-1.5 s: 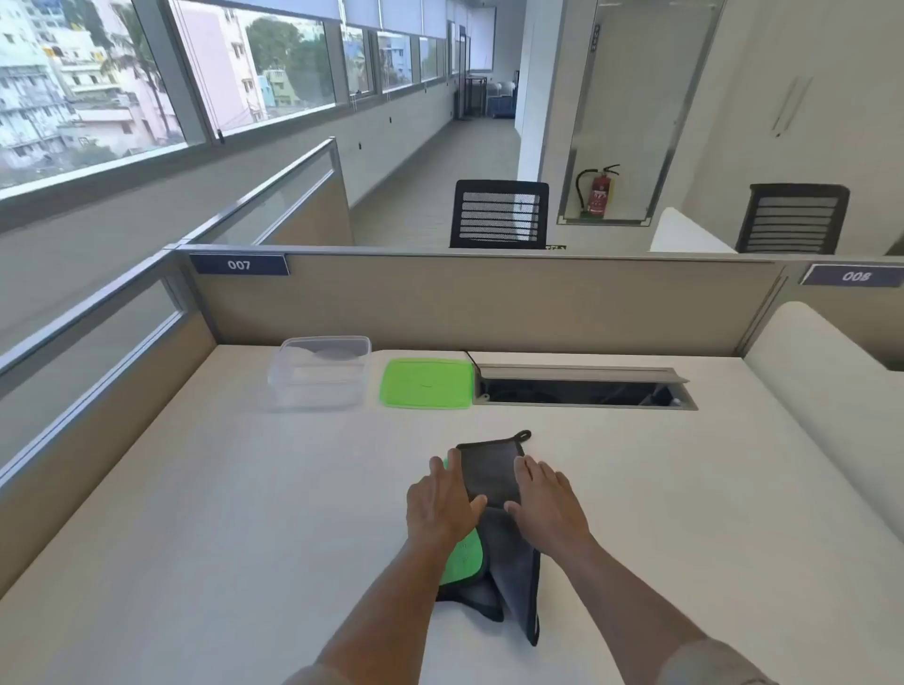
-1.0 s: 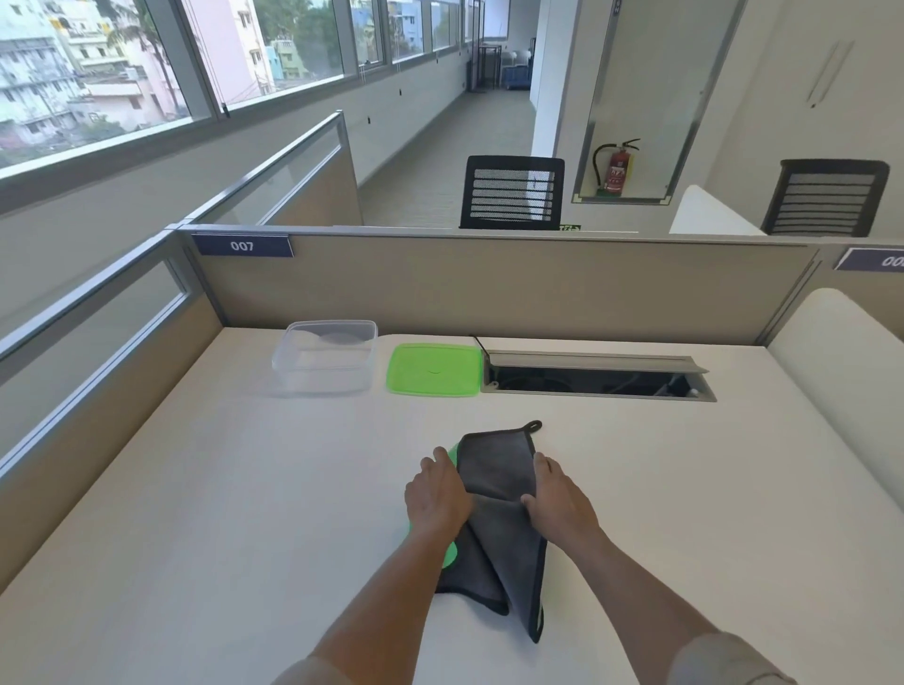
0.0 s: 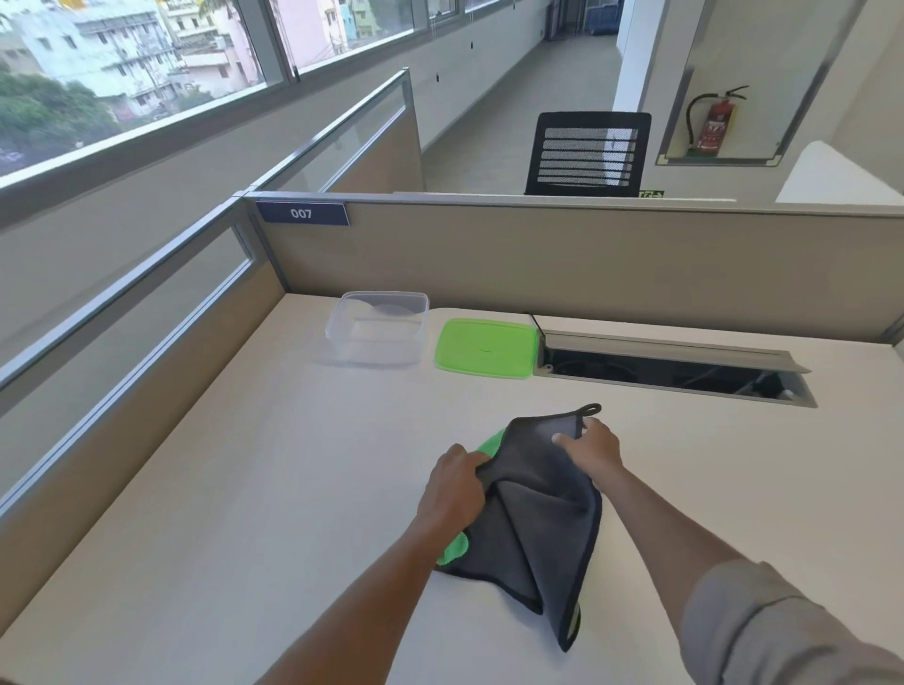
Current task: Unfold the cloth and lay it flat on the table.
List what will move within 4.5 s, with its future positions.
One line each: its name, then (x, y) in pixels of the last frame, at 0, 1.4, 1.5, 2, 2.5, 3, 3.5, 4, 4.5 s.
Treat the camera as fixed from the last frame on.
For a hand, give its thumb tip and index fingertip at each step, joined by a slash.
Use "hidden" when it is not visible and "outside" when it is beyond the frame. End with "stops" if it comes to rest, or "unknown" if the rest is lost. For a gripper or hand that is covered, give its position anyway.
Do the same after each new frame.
green and dark grey cloth: (528, 511) (554, 446) (561, 443) (554, 472) (564, 468) (556, 476) (560, 476) (559, 478) (548, 474)
left hand: (464, 477)/(484, 468) (396, 312)/(394, 308) (396, 308)/(395, 302) (427, 338)/(429, 334) (448, 398)/(454, 394) (451, 503)/(458, 503) (461, 516)/(460, 519) (443, 491)/(454, 493) (437, 441)/(436, 417)
right hand: (558, 437)/(571, 436) (749, 314)/(744, 323) (763, 302)/(755, 306) (730, 356)/(718, 350) (711, 418)/(706, 405) (695, 522)/(684, 509) (713, 536)/(685, 524) (745, 537)/(697, 504) (572, 474)/(561, 459)

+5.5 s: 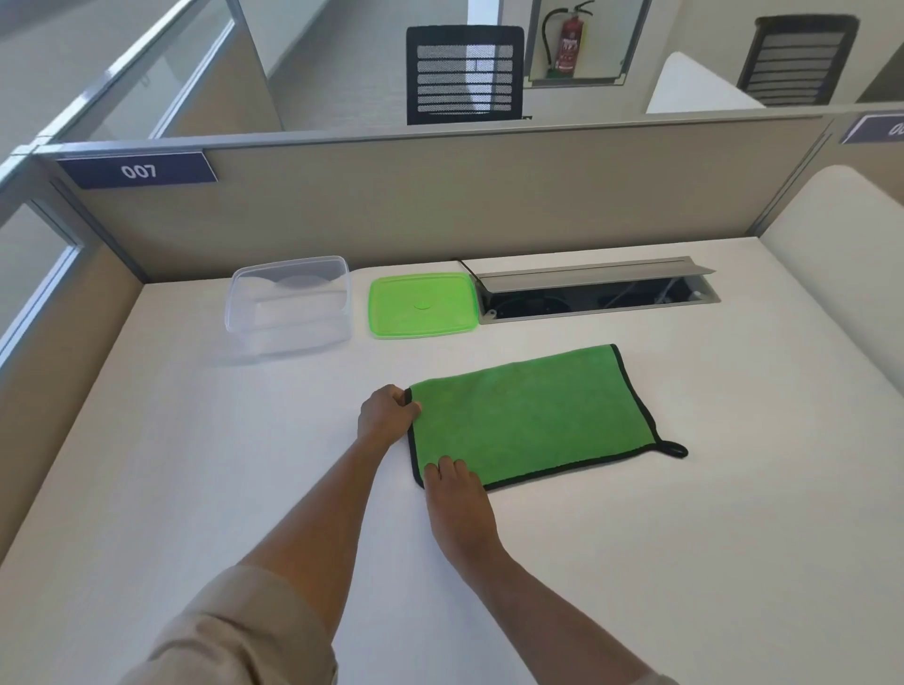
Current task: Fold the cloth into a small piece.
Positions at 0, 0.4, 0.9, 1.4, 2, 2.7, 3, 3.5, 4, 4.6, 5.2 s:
green and dark grey cloth: (528, 417) (528, 417) (527, 420) (508, 433) (570, 432) (558, 417) (560, 412) (576, 416) (568, 420) (569, 421) (570, 427)
left hand: (415, 407)/(403, 412) (418, 410)/(406, 401) (414, 401)/(411, 407) (395, 382)/(394, 383) (537, 352)/(538, 356) (574, 393)/(579, 384) (584, 410)/(581, 373) (567, 431)/(560, 410) (548, 483)/(541, 446) (518, 493)/(535, 477) (538, 507)/(536, 458)
right hand: (449, 519)/(436, 505) (447, 515)/(434, 494) (450, 513)/(435, 498) (436, 474)/(425, 462) (571, 449)/(565, 433) (647, 459)/(637, 427) (632, 453)/(604, 428) (626, 440)/(611, 420) (611, 479)/(594, 445) (617, 477)/(597, 449) (626, 451)/(610, 440)

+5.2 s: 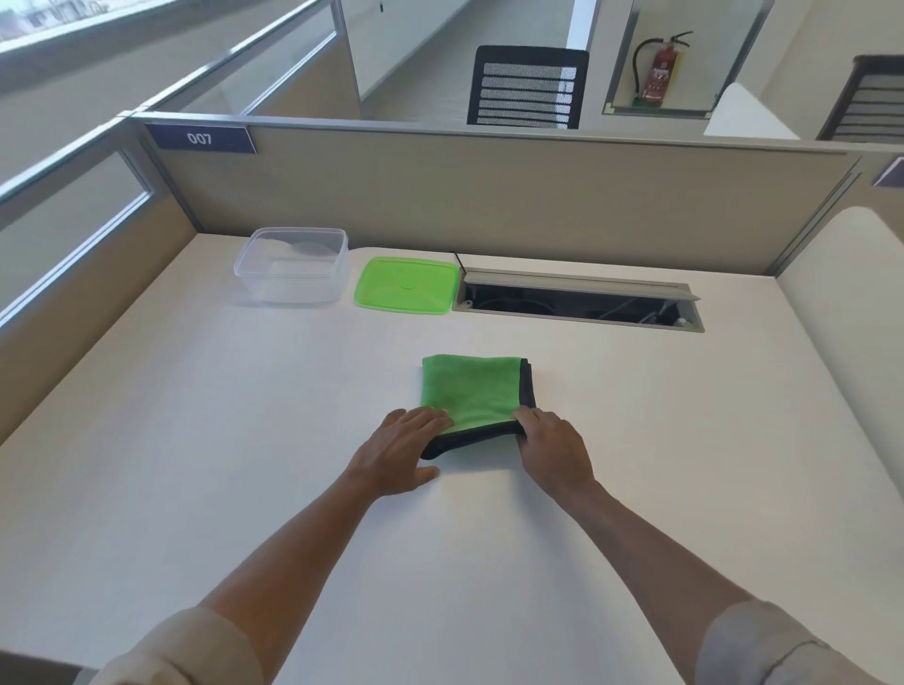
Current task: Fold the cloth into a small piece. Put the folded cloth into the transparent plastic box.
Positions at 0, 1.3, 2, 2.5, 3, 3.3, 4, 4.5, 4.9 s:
green and dark grey cloth: (476, 401) (477, 376) (480, 377) (481, 383) (476, 385) (479, 393) (444, 407) (382, 379) (326, 320)
left hand: (434, 468)/(446, 426) (427, 370)/(414, 358) (480, 381)/(476, 352) (449, 370)/(439, 347) (443, 374)/(418, 382) (443, 381)/(434, 395) (397, 389)/(395, 405) (324, 369)/(321, 371) (263, 302)/(260, 324)
right hand: (531, 438)/(520, 426) (518, 345)/(541, 340) (485, 368)/(482, 349) (502, 371)/(519, 350) (504, 378)/(539, 365) (499, 392)/(534, 390) (476, 409)/(488, 410) (414, 382)/(424, 389) (350, 319)/(363, 320)

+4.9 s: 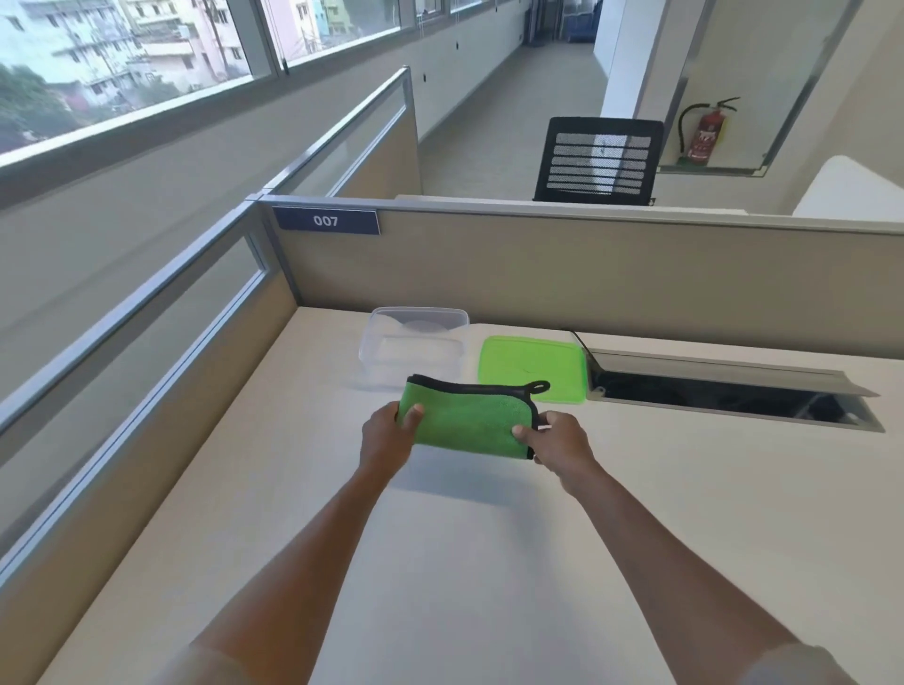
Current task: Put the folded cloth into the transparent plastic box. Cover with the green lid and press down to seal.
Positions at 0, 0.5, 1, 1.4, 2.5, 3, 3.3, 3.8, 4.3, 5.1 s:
green and dark grey cloth: (469, 418) (412, 324) (412, 315) (416, 328) stops
green plastic lid: (533, 367) (533, 367) (533, 367) (533, 367) (533, 367) (533, 367) (533, 367) (533, 367) (525, 369) (534, 334)
left hand: (412, 403)/(407, 426) (369, 317)/(363, 339) (374, 314)/(364, 326) (383, 327)/(370, 326) (404, 343)/(397, 348) (412, 340)/(403, 322) (466, 354)/(474, 323) (484, 392)/(496, 383) (476, 412)/(489, 404) (482, 363)/(488, 355)
right hand: (510, 423)/(522, 424) (458, 329)/(476, 325) (449, 323)/(461, 308) (448, 337)/(458, 316) (429, 348)/(449, 351) (432, 339)/(435, 324) (485, 340)/(485, 320) (568, 389)/(557, 367) (573, 396)/(557, 376) (599, 333)/(589, 319)

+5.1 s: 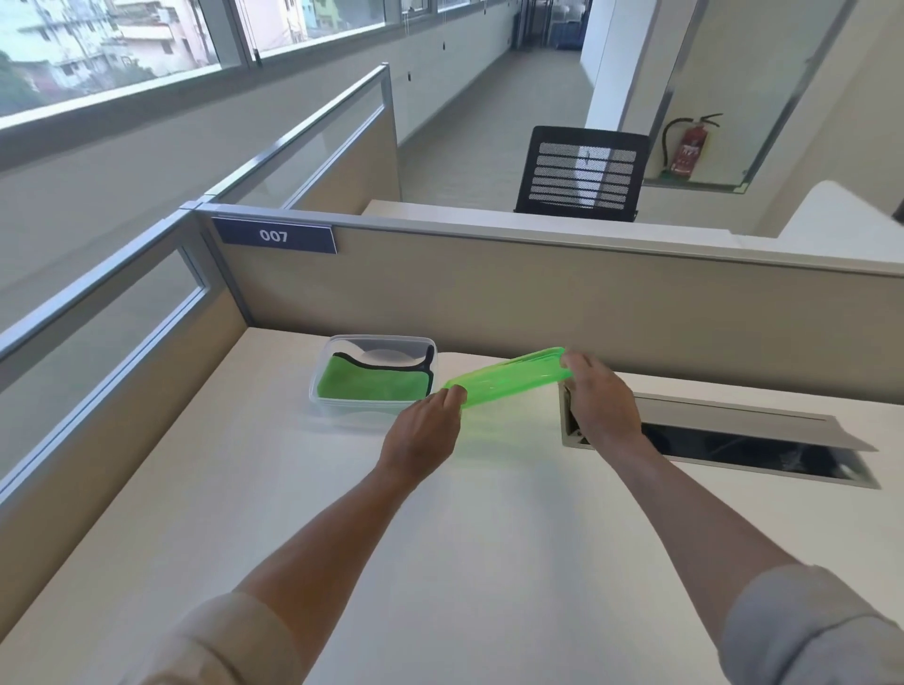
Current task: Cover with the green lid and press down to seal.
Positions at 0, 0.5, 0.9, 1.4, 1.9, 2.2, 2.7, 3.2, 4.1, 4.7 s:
green plastic lid: (508, 377) (472, 362) (407, 359) (378, 370) stops
left hand: (447, 413)/(453, 404) (407, 372)/(394, 347) (341, 355)/(331, 340) (340, 358)/(320, 345) (336, 356)/(320, 344) (334, 360)/(320, 347) (331, 358)/(320, 336) (326, 362)/(321, 332) (330, 360)/(321, 330) (332, 349)/(321, 331)
right hand: (581, 382)/(570, 365) (542, 340)/(554, 329) (468, 351)/(476, 338) (426, 364)/(441, 352) (421, 360)/(436, 349) (421, 363)/(435, 352) (420, 362)/(435, 349) (419, 362)/(439, 341) (425, 368)/(441, 340) (425, 369)/(441, 340)

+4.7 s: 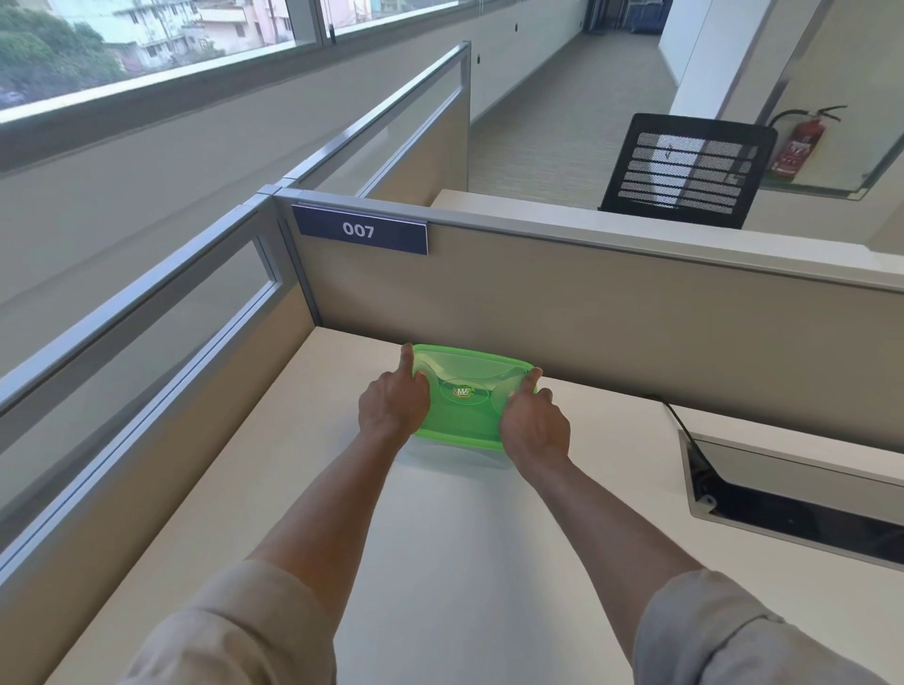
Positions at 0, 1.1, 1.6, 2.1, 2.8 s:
left hand: (417, 370)/(404, 346) (411, 335)/(407, 353) (437, 365)/(423, 354) (464, 401)/(454, 367) (465, 402)/(454, 366)
right hand: (524, 403)/(545, 370) (525, 402)/(544, 367) (523, 398)/(543, 369) (481, 402)/(500, 371) (487, 406)/(500, 375)

